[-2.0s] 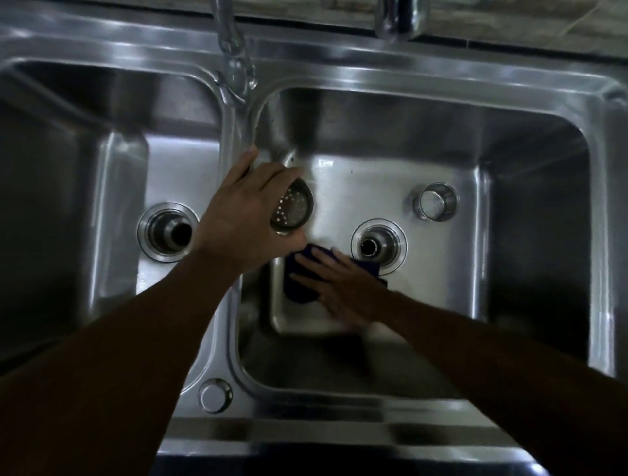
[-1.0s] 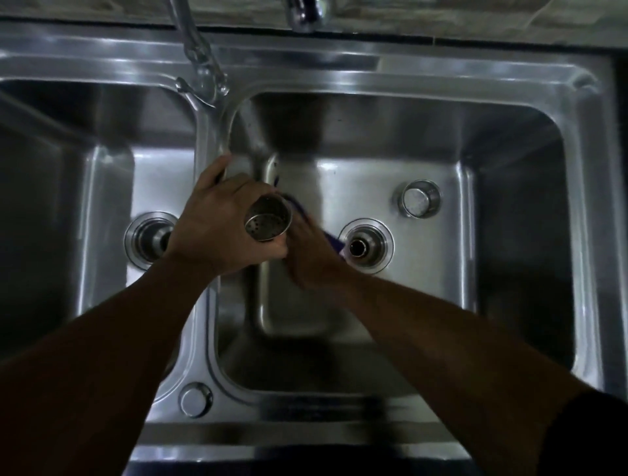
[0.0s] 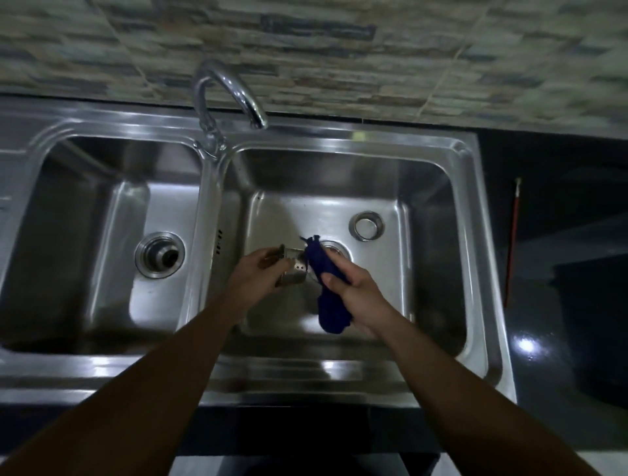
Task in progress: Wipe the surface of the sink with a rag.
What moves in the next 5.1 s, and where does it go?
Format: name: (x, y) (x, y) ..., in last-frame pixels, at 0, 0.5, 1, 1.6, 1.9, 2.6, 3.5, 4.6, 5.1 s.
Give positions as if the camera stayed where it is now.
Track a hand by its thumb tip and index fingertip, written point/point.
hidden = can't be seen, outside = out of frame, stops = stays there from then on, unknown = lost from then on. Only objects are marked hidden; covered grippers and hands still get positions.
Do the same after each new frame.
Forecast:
dark blue rag: (329, 285) (311, 288) (338, 298) (346, 298) (346, 319) (389, 317) (537, 353) (552, 345) (552, 345)
perforated metal drain strainer: (292, 266) (285, 255) (295, 230) stops
left hand: (292, 264)/(286, 253) (282, 245)/(295, 244) (313, 243)/(296, 222) (315, 272)/(316, 235) (322, 319)/(337, 286) (380, 338)/(389, 339) (528, 399)/(532, 354) (269, 264)/(274, 229) (228, 240)/(234, 214)
right hand: (325, 280)/(319, 248) (315, 282)/(311, 250) (348, 296)/(334, 275) (353, 304)/(349, 281) (338, 317)/(342, 295) (424, 374)/(406, 329) (557, 384)/(577, 351) (370, 283)/(375, 245) (353, 243)/(359, 211)

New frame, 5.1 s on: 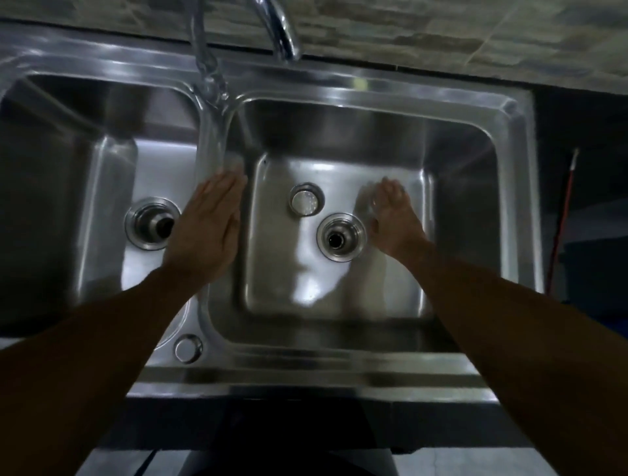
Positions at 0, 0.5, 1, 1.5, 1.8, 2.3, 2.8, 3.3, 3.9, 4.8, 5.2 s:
perforated metal drain strainer: (306, 200) (306, 200) (306, 200) (306, 200) (306, 200) (306, 200) (306, 214) (235, 204) (130, 221) (142, 225) (148, 225)
perforated metal drain strainer: (384, 197) (382, 195) (339, 232) stops
left hand: (234, 212)/(240, 180) (235, 211)/(240, 179) (231, 210)/(238, 180) (230, 210)/(239, 182) (231, 209)/(240, 183) (232, 211)/(238, 176) (231, 208)/(233, 174) (93, 231)/(86, 187) outside outside outside
right hand: (373, 218)/(382, 182) (371, 203)/(386, 174) (329, 250)/(341, 211) (323, 254)/(338, 221) (325, 255)/(338, 223) (302, 222)/(322, 184) (286, 236)/(310, 187) (213, 233)/(235, 176) (126, 248)/(118, 195) (142, 244)/(139, 203) (151, 244)/(150, 211)

